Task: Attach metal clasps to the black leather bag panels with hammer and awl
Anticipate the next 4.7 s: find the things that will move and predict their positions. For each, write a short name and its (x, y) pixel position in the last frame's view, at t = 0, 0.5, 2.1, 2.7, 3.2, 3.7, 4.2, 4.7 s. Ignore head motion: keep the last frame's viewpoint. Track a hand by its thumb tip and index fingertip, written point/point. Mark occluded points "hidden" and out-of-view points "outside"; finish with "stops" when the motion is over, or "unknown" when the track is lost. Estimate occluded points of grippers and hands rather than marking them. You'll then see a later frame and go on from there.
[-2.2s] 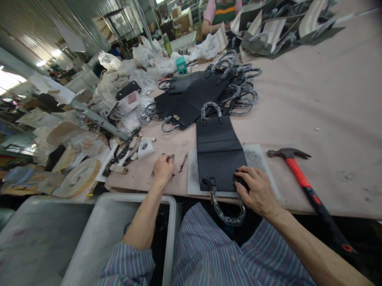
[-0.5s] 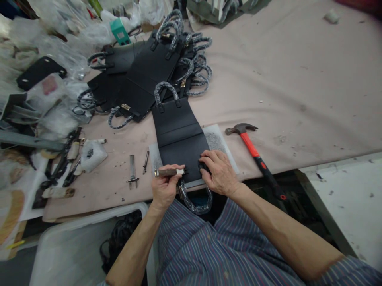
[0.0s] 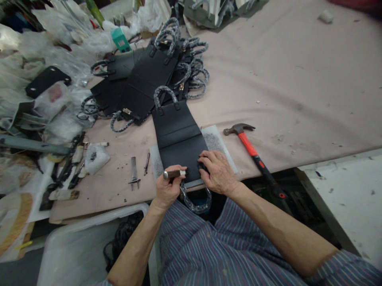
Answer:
red and black claw hammer: (253, 154) (253, 154) (216, 168) (248, 150) stops
flat metal punch with white tape: (174, 174) (176, 173) (184, 167) (180, 167) (179, 168) (173, 171) (178, 182) (174, 173)
right hand: (201, 170)/(197, 163) (201, 170)/(197, 163) (235, 186)/(250, 193) (247, 155)/(255, 166) (203, 166)/(198, 157) stops

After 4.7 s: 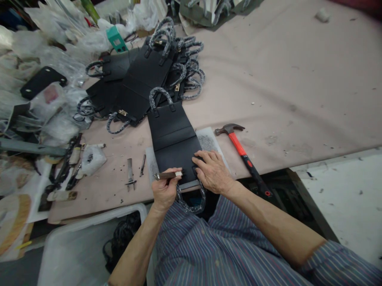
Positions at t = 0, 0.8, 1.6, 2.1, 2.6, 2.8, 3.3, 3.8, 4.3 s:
red and black claw hammer: (242, 153) (242, 153) (243, 153) (274, 119) (266, 176) (241, 156) (247, 143) (243, 151) (243, 151)
flat metal punch with white tape: (169, 175) (173, 174) (178, 167) (178, 167) (181, 168) (180, 168) (181, 171) (178, 169) (135, 154)
left hand: (180, 175)/(178, 171) (182, 175)/(182, 172) (184, 172)/(186, 170) (184, 173)/(186, 172) (184, 174)/(187, 172) (185, 173)/(187, 172) (186, 175)/(188, 172) (184, 174)/(186, 171) (150, 159)/(149, 159)
right hand: (197, 169)/(192, 161) (197, 169)/(192, 160) (242, 160)/(245, 154) (263, 142)/(254, 152) (260, 195)/(259, 198) (243, 186)/(252, 193) (246, 152)/(254, 164) (192, 178)/(185, 166) (194, 178)/(187, 166)

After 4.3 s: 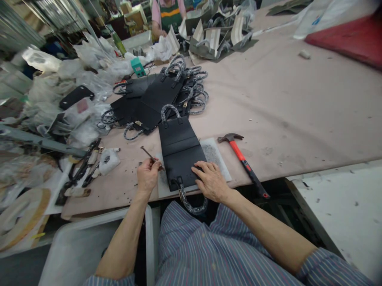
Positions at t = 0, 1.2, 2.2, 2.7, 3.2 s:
flat metal punch with white tape: (149, 156) (139, 163) stops
thin metal awl punch: hidden (149, 158) (180, 170) stops
left hand: (160, 161)/(159, 161) (157, 162)/(154, 165) (183, 171)/(182, 170) stops
right hand: (197, 180)/(192, 169) (197, 180)/(191, 170) (197, 180)/(191, 169) (200, 184)/(196, 181) (201, 185)/(196, 181)

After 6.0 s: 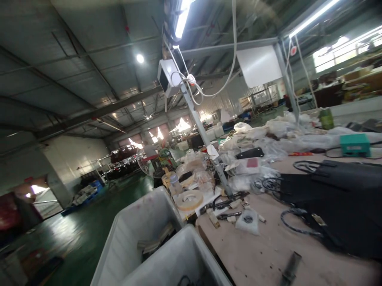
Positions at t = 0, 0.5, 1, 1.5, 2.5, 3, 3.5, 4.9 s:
black leather bag panel with metal clasp: (349, 207) (349, 207) (349, 207) (349, 207) (349, 207) (349, 207) (349, 207) outside

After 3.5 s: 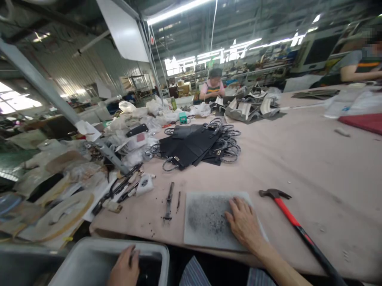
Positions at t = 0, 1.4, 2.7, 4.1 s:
black leather bag panel with metal clasp: (196, 145) (215, 189) stops
pronged metal punch: (167, 216) (167, 216) (167, 216) (165, 198)
left hand: (135, 252)/(137, 249) (245, 259)/(245, 259) (170, 194)/(166, 199) (170, 214)/(167, 215)
right hand: (229, 211)/(228, 201) (240, 214)/(237, 206) (234, 223)/(233, 220) (235, 223)/(234, 220)

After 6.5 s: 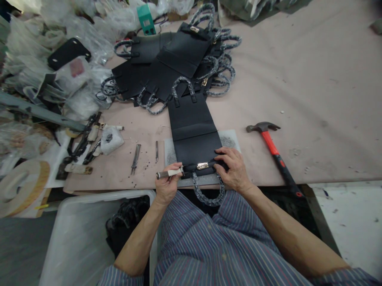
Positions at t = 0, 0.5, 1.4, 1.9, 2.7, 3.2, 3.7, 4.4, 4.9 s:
red and black claw hammer: (274, 153) (274, 153) (274, 153) (274, 153) (271, 153) (305, 151) (279, 156) (268, 159) (268, 159)
flat metal punch with white tape: (169, 173) (169, 174) (173, 171) (182, 166) (182, 167) (185, 166) (186, 166) (181, 168) (177, 168)
left hand: (182, 173)/(179, 170) (181, 173)/(178, 170) (184, 171)/(183, 169) (186, 169)/(188, 167) (184, 171)/(188, 166) (185, 171)/(190, 165) (185, 171)/(189, 168) (188, 171)/(187, 166) (184, 170)/(184, 166)
right hand: (216, 164)/(214, 161) (216, 164)/(214, 161) (216, 164)/(215, 161) (215, 165)/(214, 161) (260, 153)/(263, 156) (268, 185)/(265, 185) unknown

